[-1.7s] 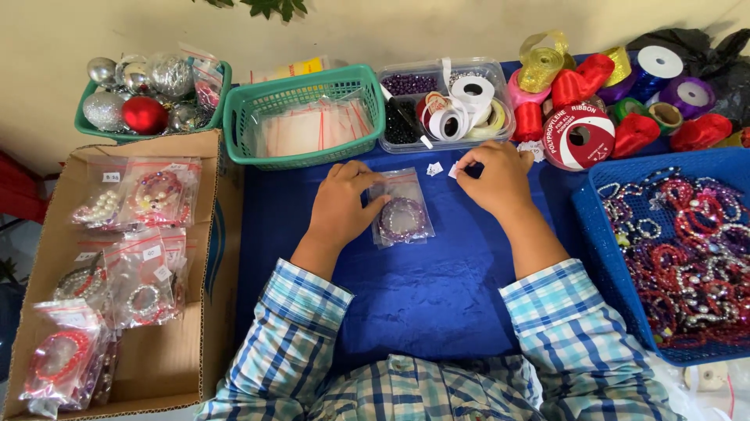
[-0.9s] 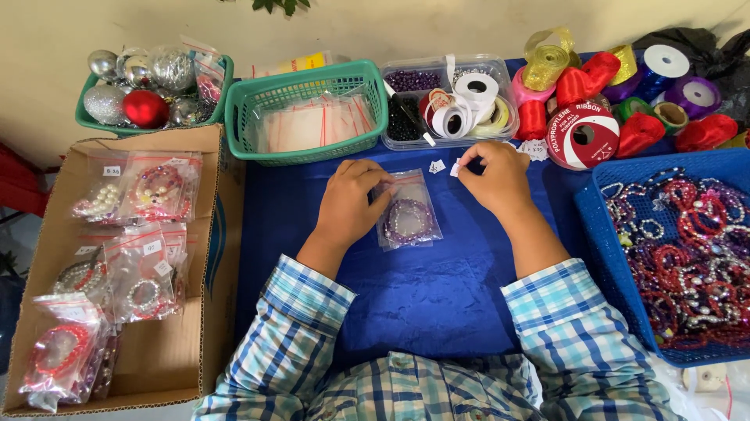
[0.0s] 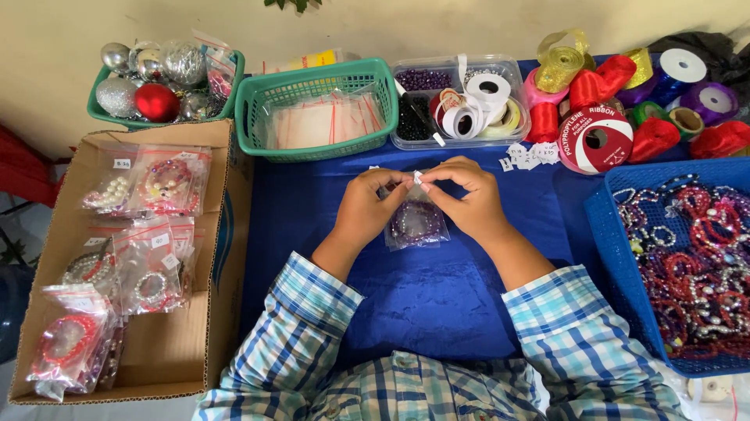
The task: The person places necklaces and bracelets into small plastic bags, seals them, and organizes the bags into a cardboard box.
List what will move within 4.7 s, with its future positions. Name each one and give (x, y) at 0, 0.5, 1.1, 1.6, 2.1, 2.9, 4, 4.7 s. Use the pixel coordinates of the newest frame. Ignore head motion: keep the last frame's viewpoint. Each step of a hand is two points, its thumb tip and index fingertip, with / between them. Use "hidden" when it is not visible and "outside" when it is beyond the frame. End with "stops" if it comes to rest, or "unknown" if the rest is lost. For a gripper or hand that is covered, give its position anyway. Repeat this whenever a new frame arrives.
small white price sticker: (417, 178) (419, 181) (419, 181) (419, 177) (413, 177) (412, 177) (468, 163) (427, 179)
left hand: (412, 186)/(411, 179) (411, 189)/(410, 182) (406, 190)/(406, 185) (411, 187)/(411, 182) (404, 181)/(407, 183) (400, 178)/(406, 179) (399, 192)/(396, 175) (400, 189)/(397, 184)
right hand: (425, 187)/(425, 179) (423, 188)/(427, 182) (429, 185)/(431, 179) (428, 185)/(428, 172) (423, 187)/(422, 181) (423, 195)/(420, 191) (477, 156)/(481, 155) (428, 186)/(435, 183)

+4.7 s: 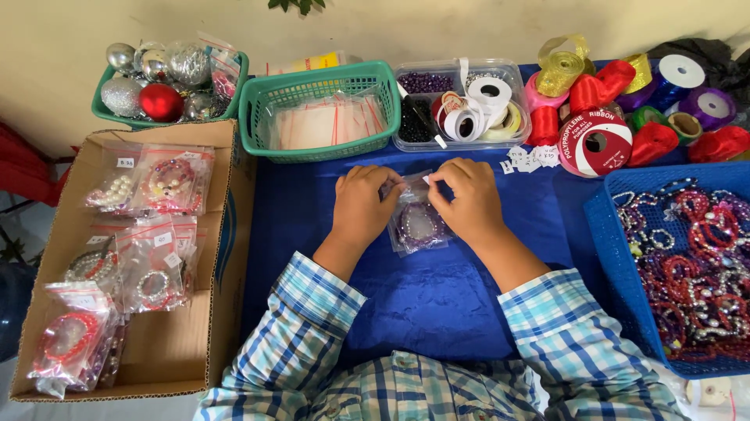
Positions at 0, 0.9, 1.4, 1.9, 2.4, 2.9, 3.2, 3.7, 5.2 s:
clear bag with purple bracelet: (418, 213) (406, 197) (415, 194) (416, 204) (416, 190) (401, 172) (278, 185) (148, 273) (156, 267)
small white price sticker: (428, 179) (411, 175) (415, 187) (418, 182) (422, 176) (407, 161) hidden hidden (160, 243)
left hand: (401, 189)/(398, 184) (404, 175)/(398, 172) (410, 183)/(400, 168) (413, 192)/(396, 165) (416, 201)/(409, 179) (396, 179)/(393, 162) (277, 184)/(267, 155) (138, 267)/(127, 244) (421, 220)/(415, 195)
right hand: (429, 185)/(436, 183) (417, 194)/(413, 183) (420, 186)/(431, 150) (421, 186)/(431, 146) (442, 160)/(445, 141) (449, 157)/(448, 150) (446, 163)/(445, 156) (437, 168)/(438, 161) (463, 170)/(464, 161)

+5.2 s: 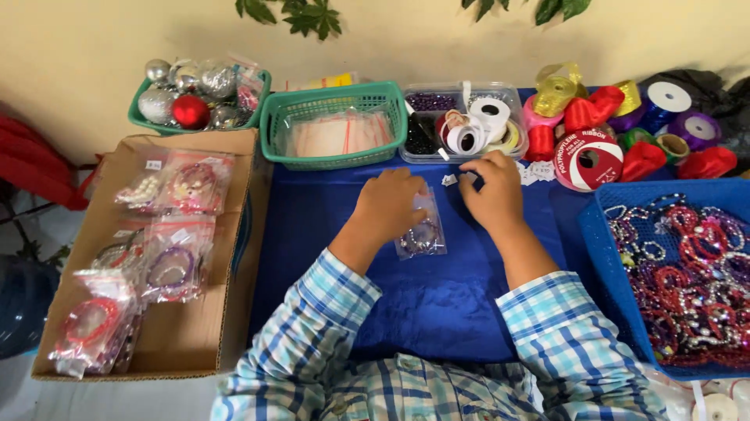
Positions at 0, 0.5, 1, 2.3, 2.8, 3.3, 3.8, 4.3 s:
small white price sticker: (449, 180) (445, 181) (430, 185) (423, 187) stops
left hand: (424, 223)/(419, 200) (421, 205)/(418, 197) (429, 198)/(428, 188) (420, 193)/(418, 190) stops
right hand: (464, 179)/(464, 170) (450, 185)/(452, 178) (434, 191)/(437, 186) (426, 199)/(428, 187) (427, 196)/(428, 190) (428, 194)/(430, 192) (426, 194)/(428, 189) (430, 189)/(430, 187)

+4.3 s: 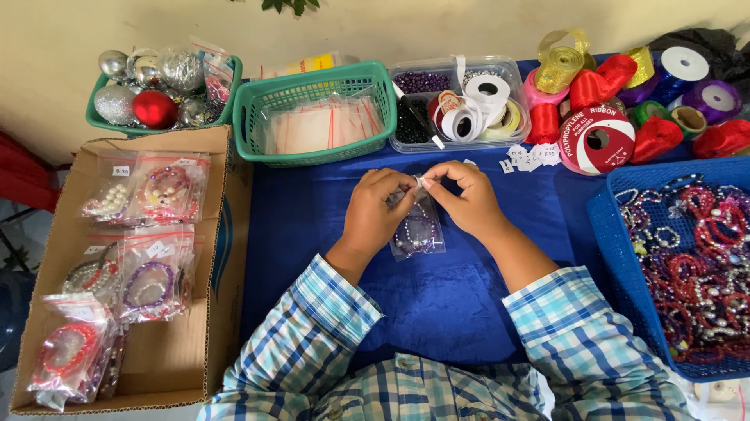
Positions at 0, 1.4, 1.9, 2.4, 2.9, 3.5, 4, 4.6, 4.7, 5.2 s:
clear bag with purple bracelet: (417, 223) (417, 223) (417, 223) (417, 223) (417, 223) (407, 217) (414, 195) (409, 192) (404, 192) (393, 135)
small white price sticker: (420, 181) (425, 175) (425, 177) (420, 188) (418, 195) (422, 178) (435, 168) (428, 168) (424, 166) (423, 102)
left hand: (414, 194)/(413, 184) (411, 191)/(406, 186) (365, 177)/(360, 175) (342, 194)/(337, 186) (398, 206)/(389, 187) (392, 194)/(388, 187) (409, 201)/(397, 179) (394, 195)/(390, 179) (394, 194)/(389, 179) (367, 151)/(357, 121)
right hand: (426, 183)/(426, 180) (433, 175)/(433, 173) (429, 181)/(430, 170) (422, 191)/(417, 187) (417, 199)/(425, 197) (427, 181)/(431, 167) (436, 169)/(436, 171) (434, 174)/(435, 159) (439, 171)/(439, 158) (450, 155)/(450, 150)

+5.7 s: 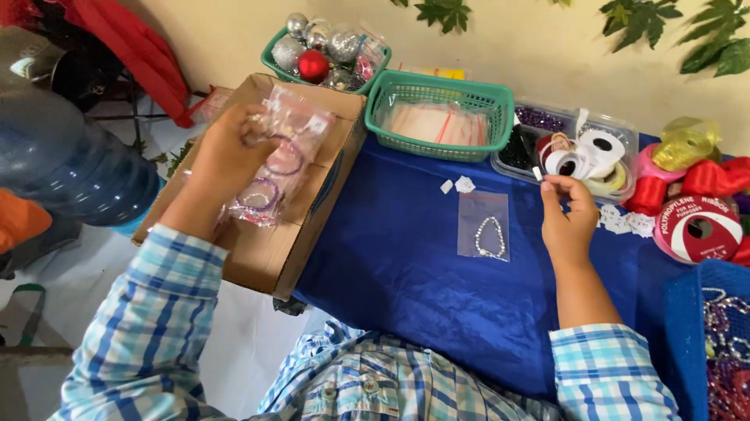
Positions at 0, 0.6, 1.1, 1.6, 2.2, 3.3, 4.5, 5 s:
clear bag with purple bracelet: (291, 137) (264, 183) stops
small white price sticker: (316, 124) hidden hidden (288, 156) stops
small white price sticker: hidden hidden hidden hidden (610, 206) (523, 199) (506, 199) (506, 198)
left hand: (277, 143)/(270, 114) (245, 179)/(233, 150) (316, 140)/(305, 112) (494, 218)/(483, 202) (509, 234)/(509, 221) (506, 209)/(507, 197) (499, 199)/(498, 199) (500, 201)/(500, 199)
right hand: (547, 183)/(549, 179) (544, 183)/(548, 178) (565, 181)/(563, 180) (587, 193)/(588, 182) (617, 210)/(614, 199) (526, 201)/(527, 197) (515, 201)/(513, 193) (514, 199)/(513, 193)

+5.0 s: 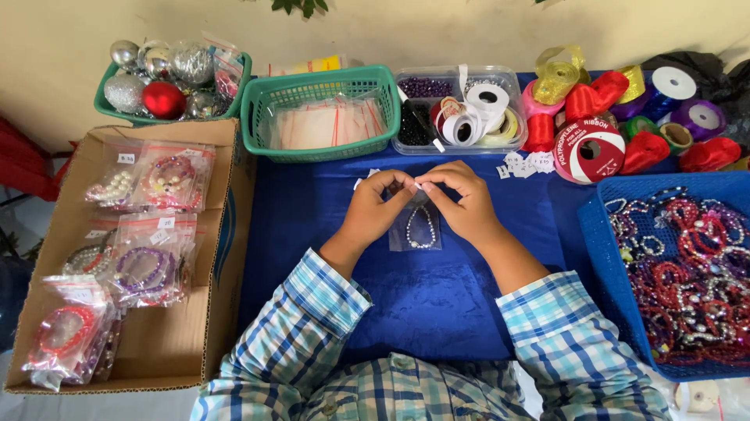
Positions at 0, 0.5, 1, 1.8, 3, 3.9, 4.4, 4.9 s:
clear bag with silver bracelet: (416, 221) (416, 221) (416, 221) (416, 221) (416, 221) (416, 221) (415, 204) (423, 192)
small white price sticker: (418, 185) (422, 181) (419, 182) (409, 176) (427, 199) (429, 202) (425, 188) (437, 177)
left hand: (414, 190)/(414, 187) (410, 190)/(410, 185) (407, 191)/(404, 188) (401, 186)/(399, 181) (417, 196)/(416, 188) (406, 196)/(413, 176) (409, 184)/(388, 145) (418, 200)/(413, 176)
right hand: (425, 186)/(421, 181) (432, 176)/(430, 168) (431, 176)/(433, 170) (429, 202)/(429, 194) (431, 189)/(428, 170) (466, 165)/(469, 159) (428, 186)/(427, 184) (438, 174)/(438, 170)

